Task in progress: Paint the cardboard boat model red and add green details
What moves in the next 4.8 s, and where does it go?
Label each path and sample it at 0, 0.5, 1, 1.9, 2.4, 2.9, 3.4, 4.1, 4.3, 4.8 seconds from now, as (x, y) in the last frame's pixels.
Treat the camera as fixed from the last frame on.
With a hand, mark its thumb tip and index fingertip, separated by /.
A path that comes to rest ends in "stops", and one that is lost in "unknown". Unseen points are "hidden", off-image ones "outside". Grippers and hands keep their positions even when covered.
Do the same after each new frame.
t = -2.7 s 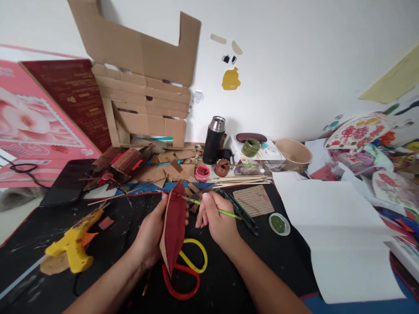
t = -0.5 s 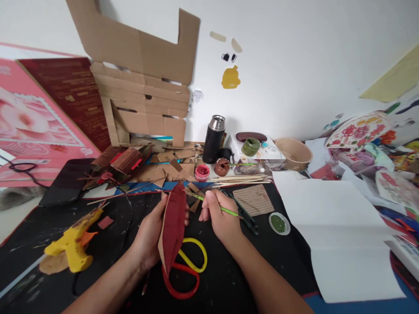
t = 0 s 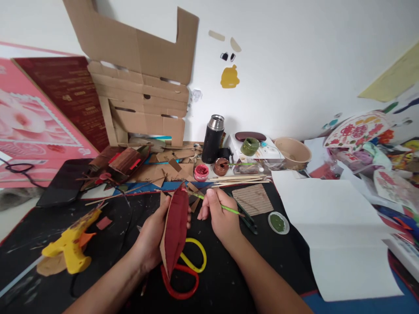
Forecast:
green-handled paintbrush: (214, 203) (212, 205) (215, 204) (217, 204) (214, 205) (215, 205) (216, 204) (213, 207) (218, 204) (206, 213)
right hand: (209, 188)/(204, 207) (208, 189)/(203, 208) (209, 189)/(204, 207) (212, 189)/(207, 209) (209, 190)/(203, 208) (210, 191)/(203, 208) (211, 189)/(205, 208) (207, 193)/(202, 212) (215, 188)/(209, 209) (200, 200)/(196, 219)

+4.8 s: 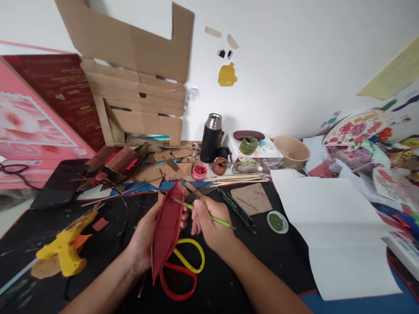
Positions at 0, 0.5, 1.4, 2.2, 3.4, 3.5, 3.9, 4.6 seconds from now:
green-handled paintbrush: (204, 214) (218, 202) (215, 206) (214, 207) (216, 206) (215, 206) (216, 205) (218, 205)
right hand: (197, 200)/(194, 220) (214, 187)/(209, 207) (211, 191)/(204, 210) (209, 193)/(202, 212) (211, 194)/(202, 211) (209, 194)/(201, 210) (210, 193)/(202, 209) (214, 190)/(204, 206)

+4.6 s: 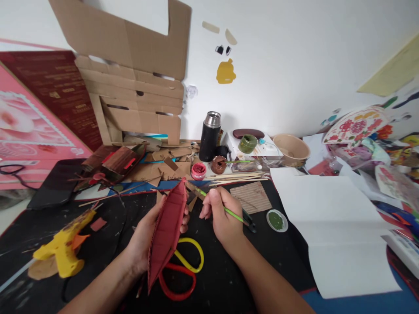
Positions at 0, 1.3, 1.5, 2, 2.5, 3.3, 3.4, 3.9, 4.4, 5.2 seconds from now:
red-painted cardboard boat hull: (167, 232) (171, 226) (170, 226) (171, 227) (170, 225) (170, 225) (171, 225) (170, 225) (169, 224) (168, 221)
green-handled paintbrush: (217, 204) (212, 208) (209, 209) (211, 208) (205, 213) (206, 212) (207, 211) (206, 215) (213, 207) (210, 212)
left hand: (170, 197)/(186, 204) (165, 194)/(180, 205) (165, 194)/(179, 205) (165, 196)/(179, 206) (163, 195)/(176, 205) (162, 195)/(176, 204) (163, 195)/(177, 204) (163, 194)/(175, 204) (162, 193)/(174, 199) (160, 193)/(167, 189)
right hand: (213, 189)/(203, 205) (205, 194)/(200, 214) (203, 195)/(198, 216) (205, 193)/(201, 214) (199, 198)/(196, 219) (199, 198)/(196, 219) (201, 196)/(198, 217) (197, 200)/(196, 223) (208, 191)/(205, 215) (203, 196)/(201, 221)

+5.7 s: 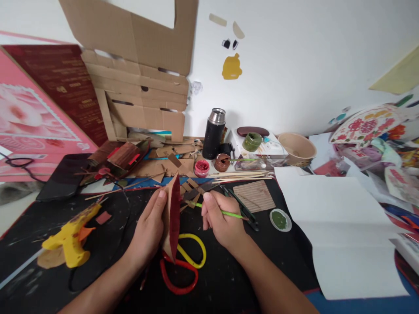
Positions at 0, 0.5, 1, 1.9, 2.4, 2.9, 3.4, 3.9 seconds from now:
right hand: (206, 194)/(203, 217) (209, 191)/(204, 213) (201, 197)/(201, 222) (205, 193)/(202, 215) (199, 197)/(200, 221) (206, 193)/(202, 216) (198, 197)/(199, 223) (197, 198)/(199, 224)

